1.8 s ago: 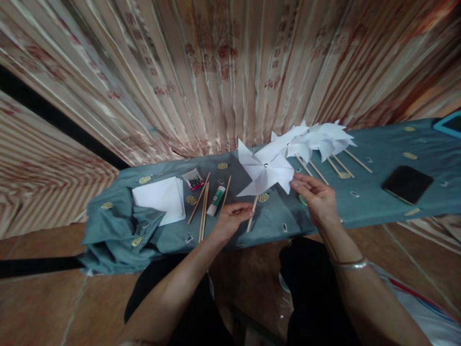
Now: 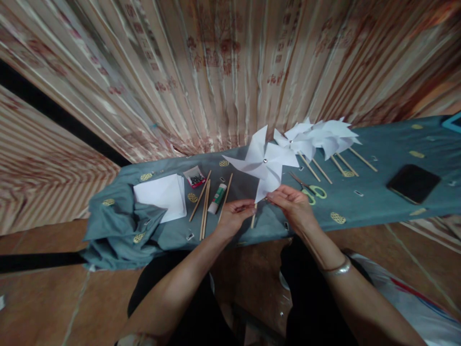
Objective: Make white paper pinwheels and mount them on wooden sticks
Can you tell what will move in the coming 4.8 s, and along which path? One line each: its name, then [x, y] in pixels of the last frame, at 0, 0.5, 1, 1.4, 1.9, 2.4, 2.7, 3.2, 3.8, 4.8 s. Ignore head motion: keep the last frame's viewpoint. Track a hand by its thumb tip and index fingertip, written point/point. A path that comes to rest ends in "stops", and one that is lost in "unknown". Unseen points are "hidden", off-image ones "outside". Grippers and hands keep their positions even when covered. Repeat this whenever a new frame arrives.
white paper pinwheel on a wooden stick: [265, 161] [267, 163] [265, 163] [267, 165] [270, 175] [267, 170] [264, 168] [264, 168] [268, 167] [275, 172]
left hand: [262, 210]/[256, 203] [261, 211]/[256, 203] [260, 212]/[254, 205] [265, 218]/[259, 210] [267, 227]/[260, 218] [266, 220]/[260, 212] [266, 217]/[260, 210] [268, 216]/[261, 210] [268, 217]/[263, 210] [273, 223]/[265, 215]
right hand: [267, 195]/[271, 195] [261, 198]/[264, 195] [308, 175]/[306, 174] [307, 174]/[299, 172] [300, 185]/[300, 184] [294, 189]/[293, 190] [285, 194]/[283, 195] [276, 199]/[276, 202] [270, 202]/[274, 210] [306, 176]/[303, 174]

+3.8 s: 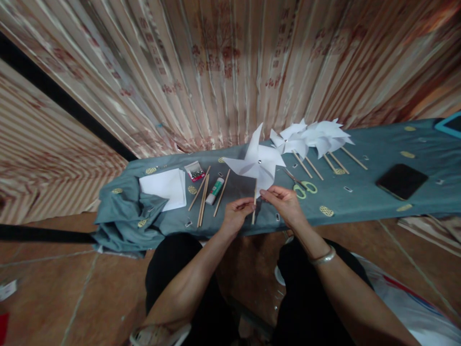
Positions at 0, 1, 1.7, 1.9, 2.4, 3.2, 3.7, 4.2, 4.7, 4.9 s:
white paper pinwheel on a wooden stick: [259, 161] [267, 166] [263, 164] [263, 164] stops
right hand: [260, 192]/[265, 200] [295, 170]/[293, 169] [287, 176]/[289, 177] [285, 178]/[287, 180] [275, 184]/[278, 185] [267, 189]/[271, 193] [261, 190]/[266, 197] [258, 191]/[264, 200] [266, 187]/[268, 197] [287, 177]/[286, 188]

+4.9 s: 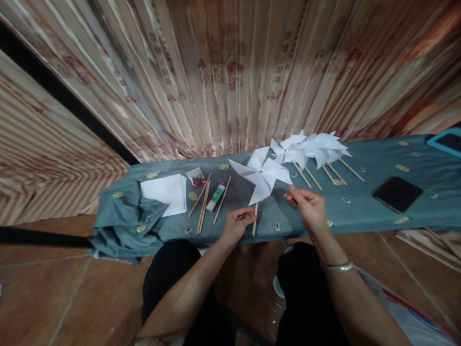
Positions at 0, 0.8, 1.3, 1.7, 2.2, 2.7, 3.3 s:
right hand: [287, 186]/[287, 198] [288, 187]/[289, 189] [290, 184]/[292, 184] [283, 191]/[286, 191] [274, 196]/[277, 197] [268, 200]/[271, 203] [258, 205]/[264, 210]

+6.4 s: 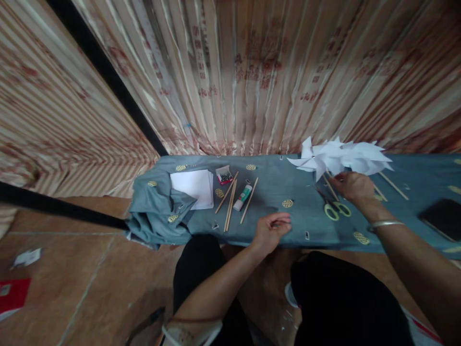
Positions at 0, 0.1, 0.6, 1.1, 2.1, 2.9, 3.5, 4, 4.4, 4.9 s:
square white paper sheet: [194, 185] [194, 185] [194, 185] [193, 185] [192, 183] [194, 184] [195, 183] [215, 178] [300, 201] [296, 213]
left hand: [293, 227]/[291, 217] [289, 225]/[287, 215] [218, 202]/[221, 202] [203, 207]/[206, 196] [201, 198]/[203, 198] [201, 197]/[201, 198] [198, 197]/[198, 196] [208, 188]/[207, 186] [281, 223]/[285, 225] [282, 233]/[286, 234]
right hand: [328, 180]/[334, 183] [324, 184]/[327, 186] [270, 212]/[266, 213] [270, 212]/[267, 213] [270, 211]/[267, 212] [270, 210]/[267, 212] [270, 209]/[266, 212] [270, 210]/[266, 211] [286, 204]/[283, 199] [319, 197]/[307, 201]

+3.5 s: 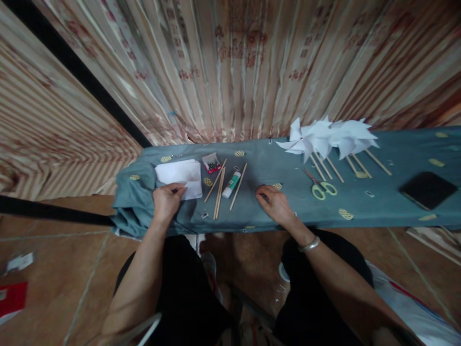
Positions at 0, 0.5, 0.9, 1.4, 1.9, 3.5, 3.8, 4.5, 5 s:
square white paper sheet: [180, 174] [197, 166] [283, 184] [281, 196] [278, 193] [282, 189] [283, 190] [284, 190] [275, 187]
left hand: [185, 188]/[185, 187] [190, 177]/[190, 175] [264, 206]/[269, 208] [270, 216]/[274, 217] [266, 212]/[271, 211] [265, 198]/[267, 194] [266, 200]/[268, 197] [272, 204]/[277, 190] [277, 228]/[279, 202]
right hand: [258, 194]/[255, 197] [258, 195]/[255, 197] [274, 189]/[271, 184] [304, 179]/[293, 184] [297, 195]/[296, 186] [318, 219]/[306, 211] [336, 251]/[321, 253] [289, 194]/[290, 198] [288, 187]/[285, 188]

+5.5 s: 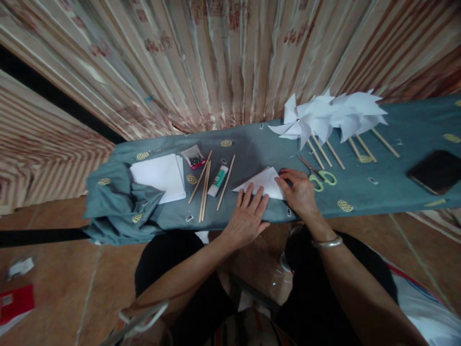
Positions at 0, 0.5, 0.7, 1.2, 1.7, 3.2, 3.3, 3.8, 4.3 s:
square white paper sheet: [264, 183] [263, 182] [263, 182] [262, 182] [263, 181] [267, 185] [266, 185] [266, 185] [277, 180]
left hand: [268, 226]/[269, 197] [268, 225]/[267, 196] [268, 224]/[266, 195] [267, 224]/[266, 196] [268, 222]/[266, 196] [252, 227]/[258, 200] [248, 228]/[254, 202] unknown
right hand: [278, 177]/[275, 179] [276, 176]/[274, 178] [275, 176]/[275, 177] [275, 176]/[275, 178] [268, 188]/[281, 168] [291, 208]/[280, 200] [291, 209]/[280, 201] [289, 193]/[289, 180] [290, 189]/[293, 187]

